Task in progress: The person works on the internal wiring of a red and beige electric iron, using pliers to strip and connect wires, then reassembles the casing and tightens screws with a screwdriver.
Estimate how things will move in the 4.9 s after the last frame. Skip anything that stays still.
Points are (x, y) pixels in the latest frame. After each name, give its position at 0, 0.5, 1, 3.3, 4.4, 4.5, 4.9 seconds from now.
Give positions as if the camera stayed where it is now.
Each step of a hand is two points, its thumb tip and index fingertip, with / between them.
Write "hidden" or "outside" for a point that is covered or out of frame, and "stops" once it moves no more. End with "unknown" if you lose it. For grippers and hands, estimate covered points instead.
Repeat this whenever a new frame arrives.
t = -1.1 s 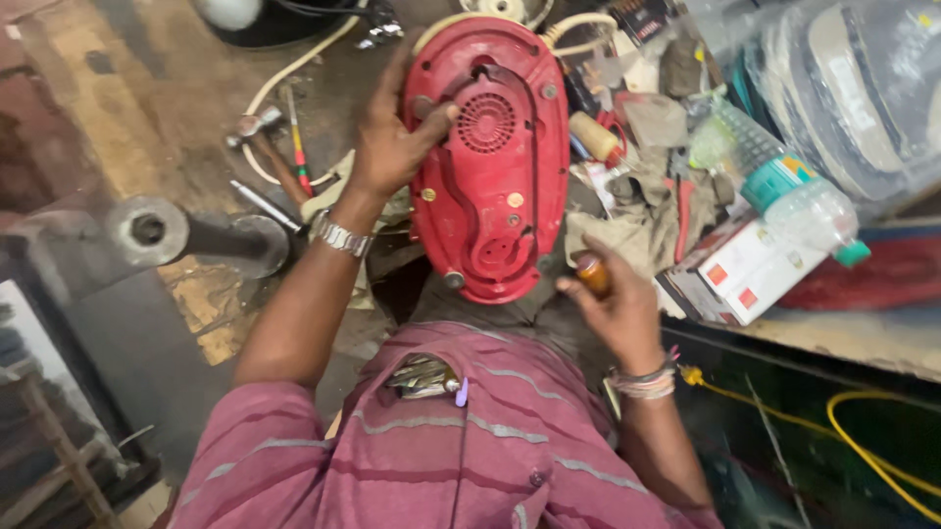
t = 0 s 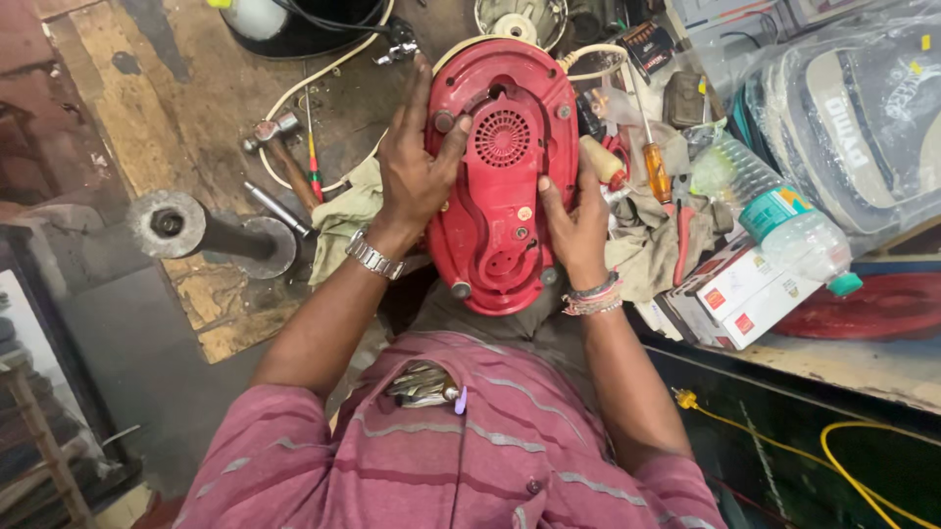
red and beige oval appliance body: (500, 173) (502, 172) (501, 171) (508, 131) (517, 170) stops
left hand: (464, 124)/(422, 64) (463, 119)/(422, 67) (469, 119)/(433, 65) (454, 78)/(444, 64) (494, 114)/(462, 36) (495, 115)/(464, 35) (497, 112)/(467, 42)
right hand: (541, 180)/(582, 138) (547, 175)/(585, 136) (543, 176)/(588, 139) (556, 79)/(554, 70) (607, 165)/(618, 133) (647, 167)/(661, 139) (624, 172)/(644, 140)

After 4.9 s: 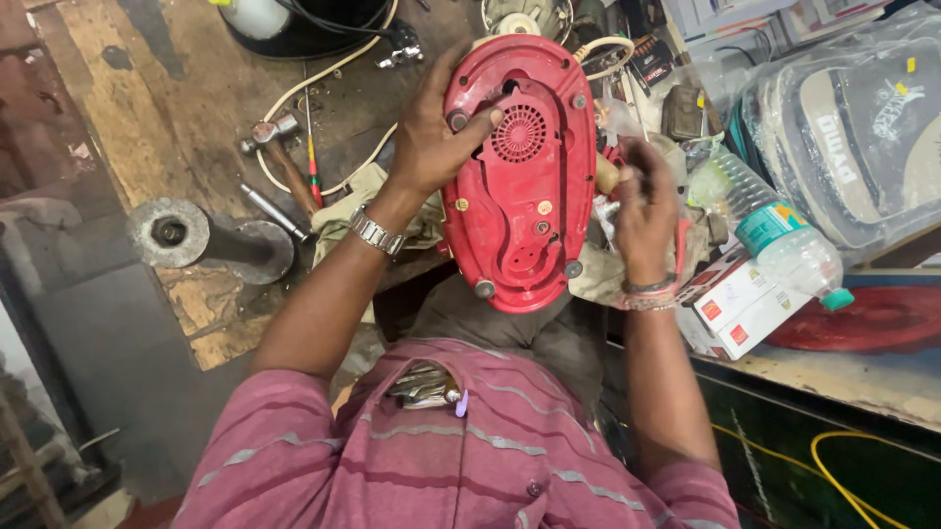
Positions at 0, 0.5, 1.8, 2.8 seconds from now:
orange-handled screwdriver: (644, 129) (644, 129) (651, 166) (646, 139)
right hand: (619, 175)/(639, 144) (551, 156)/(585, 106) (654, 189)/(673, 172) (651, 108)/(776, 71)

